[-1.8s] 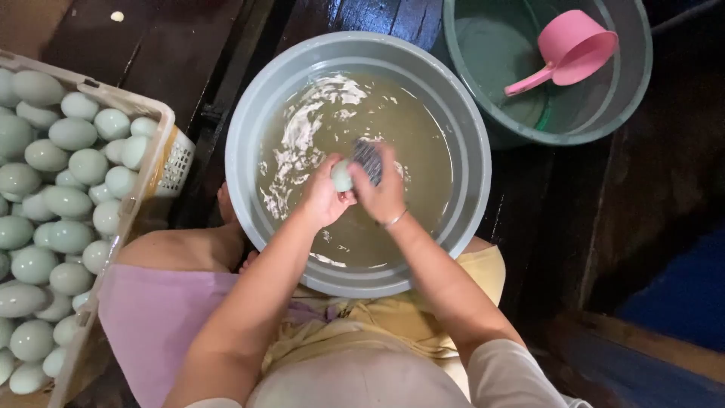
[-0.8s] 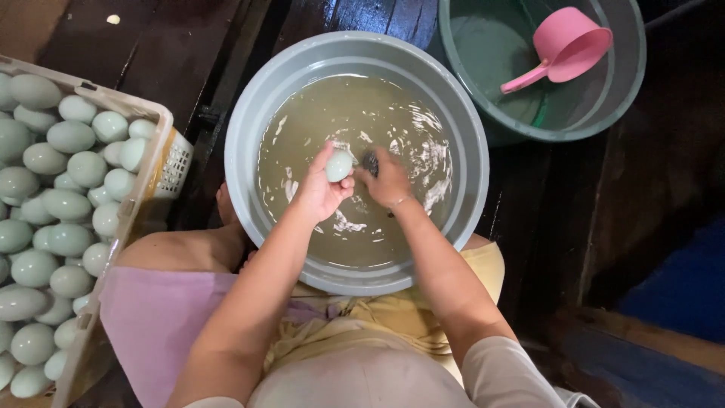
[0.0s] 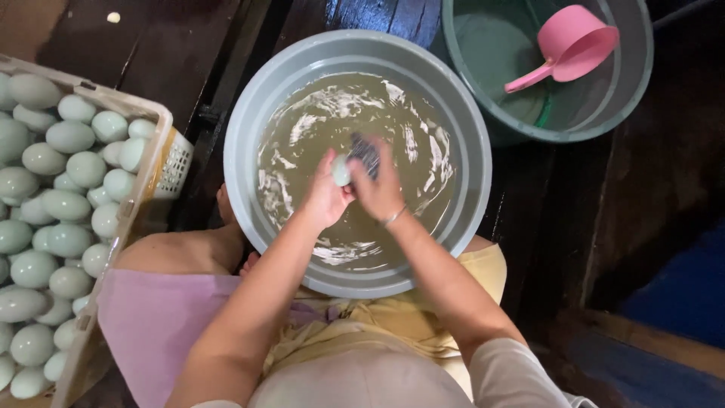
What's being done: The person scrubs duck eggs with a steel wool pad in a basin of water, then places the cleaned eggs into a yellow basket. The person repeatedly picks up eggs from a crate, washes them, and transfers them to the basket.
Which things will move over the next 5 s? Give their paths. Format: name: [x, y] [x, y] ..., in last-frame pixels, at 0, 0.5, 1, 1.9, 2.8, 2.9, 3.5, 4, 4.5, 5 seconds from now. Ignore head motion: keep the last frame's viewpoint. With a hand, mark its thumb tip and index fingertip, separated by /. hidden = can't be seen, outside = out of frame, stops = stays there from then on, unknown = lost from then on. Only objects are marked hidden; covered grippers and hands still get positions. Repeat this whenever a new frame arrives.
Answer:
steel wool pad: [364, 156] [367, 152] [375, 147] [353, 164] [372, 149] [375, 148] [356, 162] [355, 162] [375, 171] [357, 166]
pale green duck egg: [341, 170] [346, 174] [351, 179] hidden [351, 181] [352, 181] [341, 174] [344, 180] [349, 178] [354, 176]
left hand: [330, 147]/[348, 166] [338, 145]/[351, 166] [346, 154]/[358, 172] [340, 142]/[353, 160] [351, 156]/[359, 172] [354, 158]/[361, 171] [333, 145]/[347, 148] [339, 145]/[347, 148] [348, 157]/[339, 160] [340, 153]/[357, 156]
right hand: [353, 158]/[366, 134] [355, 152]/[373, 133] [360, 150]/[376, 131] [336, 174]/[355, 148] [359, 154]/[373, 135] [360, 154]/[375, 134] [346, 160]/[355, 139] [342, 169]/[358, 140] [360, 182]/[377, 169] [347, 171]/[358, 153]

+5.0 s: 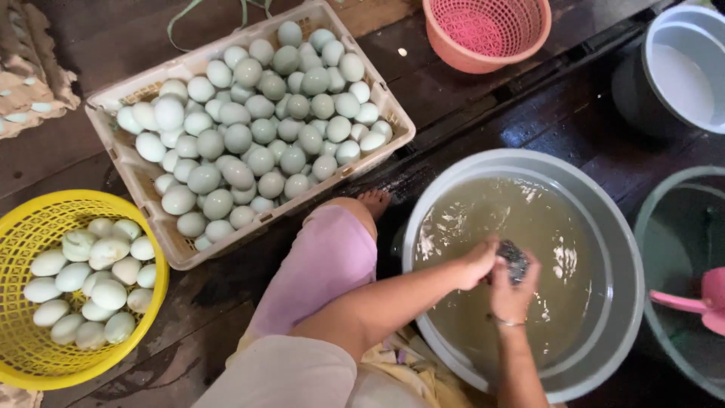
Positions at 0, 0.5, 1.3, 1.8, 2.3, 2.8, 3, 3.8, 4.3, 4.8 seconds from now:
steel wool pad: [512, 261] [540, 262] [521, 272] [511, 270] hidden hidden hidden hidden hidden [504, 285]
pale green duck egg: [499, 265] [503, 267] [495, 242] [492, 267] hidden hidden hidden hidden hidden [255, 46]
left hand: [498, 240]/[505, 251] [514, 248]/[514, 262] [499, 215]/[514, 240] [511, 254]/[501, 255] [470, 270]/[466, 250] [458, 238]/[467, 220] [443, 236]/[447, 229] [473, 223]/[470, 207] [500, 232]/[494, 207] [265, 56]/[242, 35]
right hand: [502, 258]/[520, 252] [531, 256]/[550, 255] [508, 270]/[524, 266] [499, 270]/[516, 262] [458, 295]/[458, 293] [416, 279]/[415, 276] [430, 271]/[426, 261] [493, 261]/[487, 231] [494, 297]/[501, 276] [499, 294]/[502, 267]

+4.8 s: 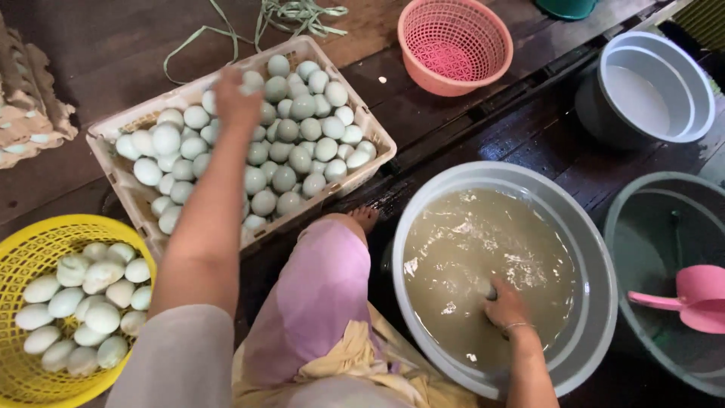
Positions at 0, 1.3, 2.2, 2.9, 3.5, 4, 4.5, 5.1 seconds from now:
steel wool pad: [492, 294] [483, 300] [500, 280] [516, 272] [517, 267] [502, 269] [510, 269] [503, 273]
pale green duck egg: hidden [484, 277] [478, 258] [485, 269] [481, 270] [476, 271] [480, 273] [476, 254]
left hand: [259, 90]/[238, 72] [511, 243]/[508, 227] [482, 238]/[485, 253] [496, 251]/[496, 263] [490, 250]/[494, 264] [490, 251]/[488, 259] [490, 253]/[490, 261] [478, 232]/[485, 249]
right hand: [488, 302]/[489, 277] [475, 289]/[484, 265] [483, 286]/[504, 269] [510, 263]/[525, 257] [504, 260]/[527, 253] [491, 262]/[510, 252] [500, 260]/[520, 253] [488, 266]/[507, 263]

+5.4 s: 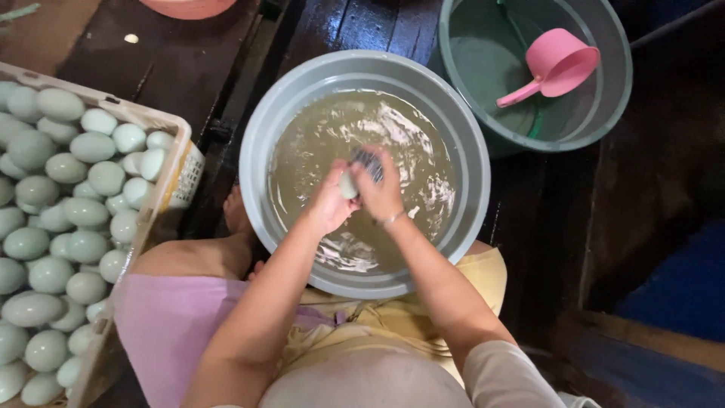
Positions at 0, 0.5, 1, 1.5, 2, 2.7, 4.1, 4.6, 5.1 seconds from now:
steel wool pad: [368, 165] [359, 182] [374, 159] [362, 177] [356, 173] [371, 163] [357, 184] [379, 172] [362, 170]
left hand: [346, 158]/[356, 172] [344, 157]/[357, 168] [347, 162]/[356, 173] [330, 157]/[343, 171] [338, 154]/[353, 166] [339, 162]/[353, 171] [339, 160]/[349, 170] [343, 158]/[364, 158] [347, 165]/[352, 174]
right hand: [355, 164]/[364, 148] [340, 183]/[354, 158] [359, 161]/[371, 142] [348, 178]/[360, 154] [347, 175]/[358, 151] [356, 165]/[369, 146] [340, 190]/[352, 166] [366, 181]/[383, 161] [344, 168]/[357, 147]

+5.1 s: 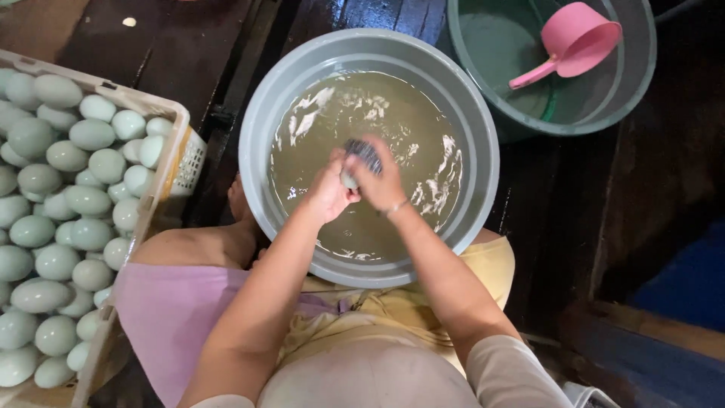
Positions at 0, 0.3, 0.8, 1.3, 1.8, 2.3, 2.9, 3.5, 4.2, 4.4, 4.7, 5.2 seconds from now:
steel wool pad: [364, 156] [361, 161] [378, 145] [359, 160] [373, 152] [379, 156] [362, 160] [362, 162] [379, 151] [357, 164] [362, 162] [376, 176]
pale green duck egg: [350, 177] [352, 176] [356, 175] [354, 175] [352, 175] [355, 169] [348, 168] [341, 166] [341, 161] [336, 163] [341, 168] [342, 166]
left hand: [349, 151]/[354, 160] [342, 150]/[352, 166] [350, 154]/[359, 161] [344, 146]/[350, 156] [350, 151]/[350, 156] [347, 146]/[361, 153] [344, 143]/[356, 156] [338, 149]/[344, 160] [332, 142]/[350, 144] [332, 140]/[346, 144] [340, 145]/[348, 150] [333, 150]/[347, 146]
right hand: [346, 155]/[359, 133] [347, 164]/[359, 139] [360, 150]/[375, 130] [349, 157]/[363, 138] [359, 155]/[372, 139] [367, 157]/[385, 144] [357, 152]/[371, 138] [345, 169]/[365, 143] [361, 153]/[378, 135] [340, 173]/[355, 145] [349, 164]/[360, 144] [372, 186]/[378, 165]

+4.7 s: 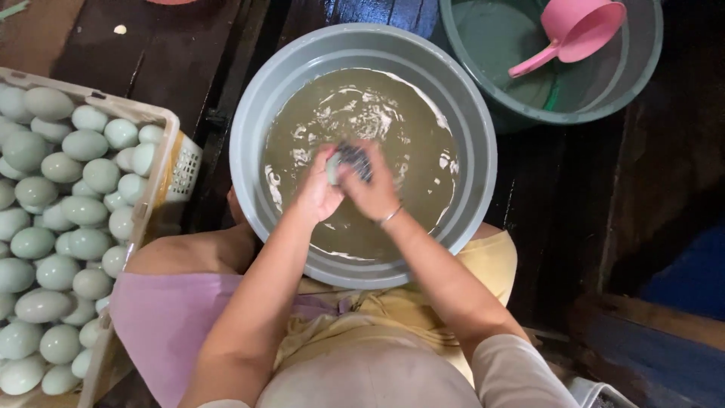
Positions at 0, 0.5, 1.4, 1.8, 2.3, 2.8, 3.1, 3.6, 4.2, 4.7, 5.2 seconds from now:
steel wool pad: [353, 162] [373, 174] [350, 164] [357, 154] [356, 194] [340, 214] hidden hidden hidden hidden hidden
pale green duck egg: [334, 169] [335, 166] [331, 173] [334, 173] hidden hidden hidden hidden [201, 130] outside outside
left hand: [332, 146]/[341, 150] [325, 150]/[339, 145] [325, 144]/[340, 157] [325, 151]/[336, 158] [351, 202]/[339, 195] [339, 217]/[327, 206] [326, 216]/[320, 211] [319, 190]/[316, 184] [181, 115]/[181, 107] outside outside
right hand: [340, 165]/[351, 144] [368, 185]/[374, 164] [333, 170]/[343, 153] [344, 160]/[356, 140] [339, 205]/[352, 184] [327, 227]/[340, 207] [338, 222]/[343, 215] [338, 225]/[342, 211] [340, 226]/[353, 215] [354, 222]/[363, 214] [354, 221]/[369, 223]

